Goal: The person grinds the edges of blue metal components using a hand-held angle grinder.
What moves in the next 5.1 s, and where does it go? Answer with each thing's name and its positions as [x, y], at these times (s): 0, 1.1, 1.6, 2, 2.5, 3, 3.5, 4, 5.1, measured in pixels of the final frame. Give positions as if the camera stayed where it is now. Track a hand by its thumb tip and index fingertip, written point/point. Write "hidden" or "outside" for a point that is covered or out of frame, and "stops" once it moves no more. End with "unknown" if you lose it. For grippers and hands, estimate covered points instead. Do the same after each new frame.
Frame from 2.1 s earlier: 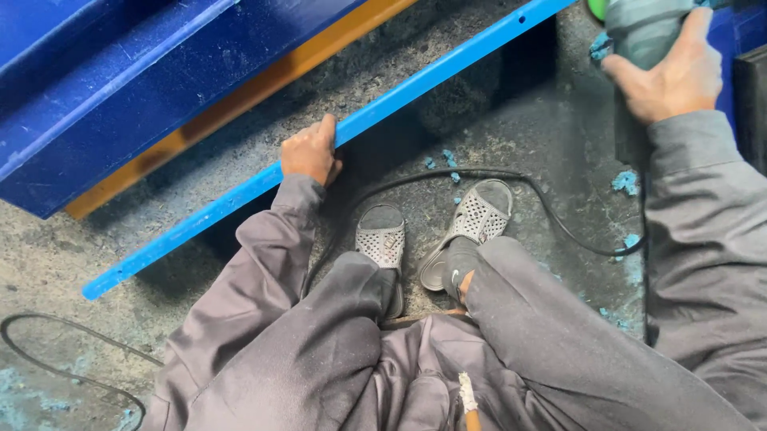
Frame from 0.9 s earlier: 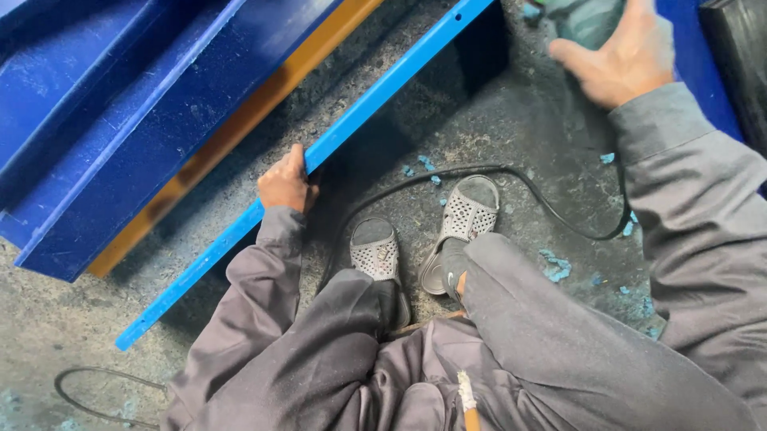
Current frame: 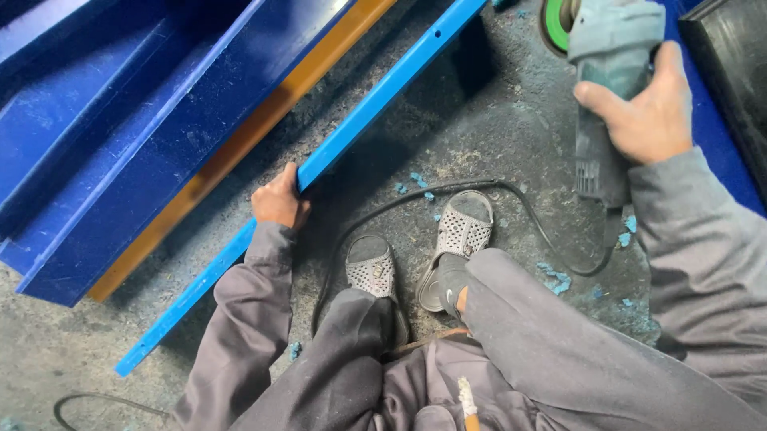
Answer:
angle grinder with green disc: [611, 78] [592, 51] [620, 6] [499, 93] [327, 204] [278, 246] [529, 70] [537, 59] [614, 6]
long light-blue bar with holes: [326, 159] [382, 94] [387, 123] [391, 113] [373, 132] [356, 134] [397, 108] [404, 98] [405, 88]
left hand: [306, 189]/[296, 170] [208, 250]/[195, 234] [227, 276]/[211, 267] [235, 261]/[215, 251] [241, 256]/[220, 249] [240, 259]/[222, 252] [246, 257]/[225, 248] [244, 259]/[226, 250] [236, 258]/[227, 249]
right hand: [586, 91]/[640, 54] [570, 86]/[622, 39] [603, 20]/outside [484, 127]/[524, 79] [335, 232]/[332, 182] [293, 267]/[277, 224] [515, 109]/[554, 51] [524, 97]/[571, 40] [586, 50]/outside

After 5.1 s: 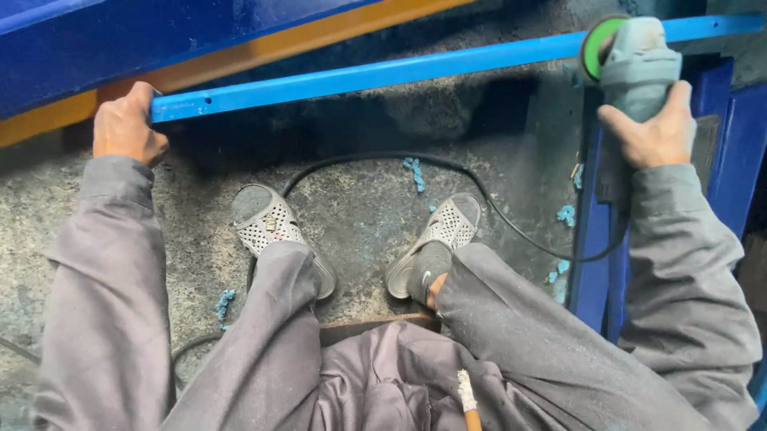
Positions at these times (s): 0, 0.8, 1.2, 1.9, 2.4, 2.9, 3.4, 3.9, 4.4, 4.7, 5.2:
angle grinder with green disc: [632, 98] [265, 136] [318, 141] [385, 130] [350, 129] [303, 133] [291, 139] [263, 136] [420, 120] [720, 79] [741, 296]
long light-blue bar with holes: [443, 66] [401, 96] [407, 101] [418, 79] [411, 85] [401, 85] [399, 89] [402, 91] [415, 79] [443, 51] [482, 46]
left hand: [155, 129]/[149, 111] [186, 121]/[171, 91] [194, 121]/[175, 84] [194, 114]/[172, 82] [193, 116]/[173, 86] [187, 117]/[167, 89] [189, 119]/[164, 88] [188, 119]/[168, 88] [173, 117]/[160, 88] [181, 93]/[153, 57] [399, 69]/[410, 29]
right hand: [602, 117]/[655, 96] [279, 176]/[282, 113] [314, 176]/[318, 110] [371, 167]/[394, 109] [353, 170]/[366, 103] [322, 176]/[322, 109] [316, 181]/[307, 108] [283, 179]/[281, 111] [408, 155]/[443, 99] [712, 109]/[714, 101] outside

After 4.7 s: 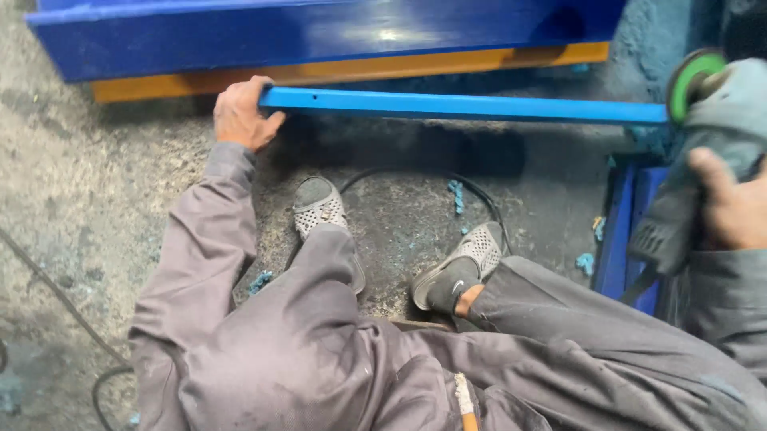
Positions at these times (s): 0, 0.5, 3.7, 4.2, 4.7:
angle grinder with green disc: [709, 150] [760, 355] hidden [586, 180] [580, 160]
long light-blue bar with holes: [491, 108] [517, 113] [389, 129] [434, 108] [427, 114]
left hand: [282, 112]/[272, 83] [449, 122]/[464, 94] [392, 141]/[392, 120] [418, 133]/[415, 109] [414, 128]/[409, 106]
right hand: [707, 170]/[708, 167] outside unknown

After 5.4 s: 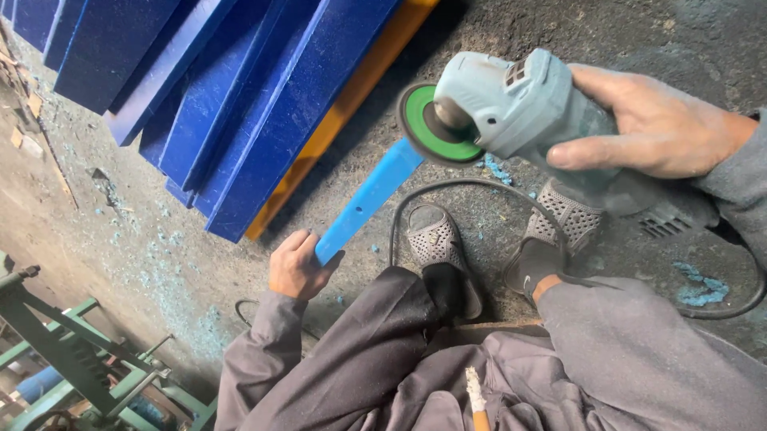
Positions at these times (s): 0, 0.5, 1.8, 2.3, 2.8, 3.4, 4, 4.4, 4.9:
angle grinder with green disc: [554, 129] [561, 138] [479, 159] [420, 170] [521, 110] [585, 77] [588, 94] [711, 140] outside
long light-blue bar with holes: [354, 215] [353, 214] [379, 185] [371, 182] [372, 184] [377, 183] [371, 167] [395, 159] [432, 113]
left hand: [342, 254]/[317, 252] [342, 256]/[318, 253] [367, 210]/[353, 194] [368, 203]/[353, 193] [371, 206]/[354, 194] [371, 202]/[356, 194] [352, 213]/[334, 205] [385, 189]/[367, 180] [350, 212]/[337, 198]
right hand: [555, 161]/[529, 85] [565, 177]/[546, 91] [476, 194]/[498, 137] [434, 207]/[440, 151] [512, 156]/[548, 97] [562, 122]/[618, 48] [559, 141]/[625, 69] [630, 180]/outside outside

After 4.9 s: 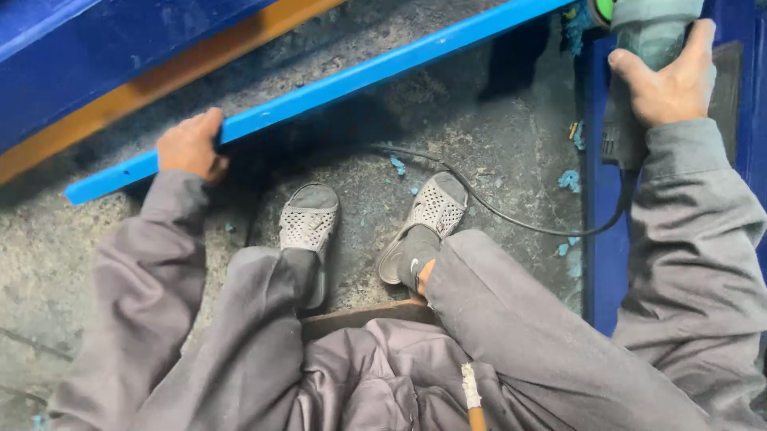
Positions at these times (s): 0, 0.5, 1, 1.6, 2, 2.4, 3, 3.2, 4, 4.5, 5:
angle grinder with green disc: [650, 48] [439, 114] [281, 175] [602, 54] [325, 148] [376, 134] [685, 24] [519, 76] [223, 220] [248, 197] [240, 199]
long light-blue bar with holes: [372, 72] [369, 91] [336, 104] [348, 93] [333, 96] [323, 91] [349, 70] [335, 92] [294, 139] [293, 143] [279, 145]
left hand: [227, 153]/[217, 127] [192, 194]/[182, 176] [187, 187]/[174, 168] [177, 190]/[169, 177] [184, 185]/[174, 169] [181, 178]/[171, 165] [146, 195]/[132, 182] [158, 197]/[140, 175] [188, 188]/[162, 180] [195, 191]/[167, 181] [188, 194]/[154, 185]
right hand: [624, 70]/[684, 36] [426, 140]/[462, 94] [295, 205]/[296, 149] [577, 86]/[635, 52] [332, 184]/[340, 129] [381, 174]/[397, 117] [638, 68]/[740, 0] [494, 118]/[550, 57] [243, 247]/[223, 196] [262, 230]/[255, 178] [254, 229]/[243, 180]

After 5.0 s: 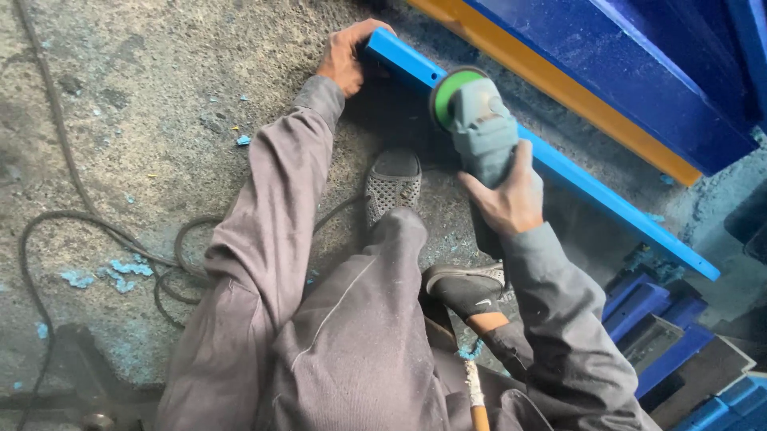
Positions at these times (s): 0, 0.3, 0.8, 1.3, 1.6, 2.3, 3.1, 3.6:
angle grinder with green disc: [487, 150] [428, 102] [417, 91] [554, 196] [468, 132] [676, 307] outside outside
long light-blue bar with holes: [543, 153] [553, 163] [562, 163] [548, 146] [549, 152] [594, 158] [638, 258] [625, 255]
left hand: [386, 72]/[392, 38] [369, 57]/[390, 31] [360, 58]/[384, 24] [365, 54]/[375, 25] [366, 58]/[372, 28] outside [547, 202]/[584, 194] [537, 223]/[602, 207]
right hand: [462, 175]/[511, 144] [410, 136]/[460, 91] [401, 132]/[451, 88] [522, 203]/[570, 196] [445, 160]/[497, 133] [679, 306]/[684, 305] outside outside

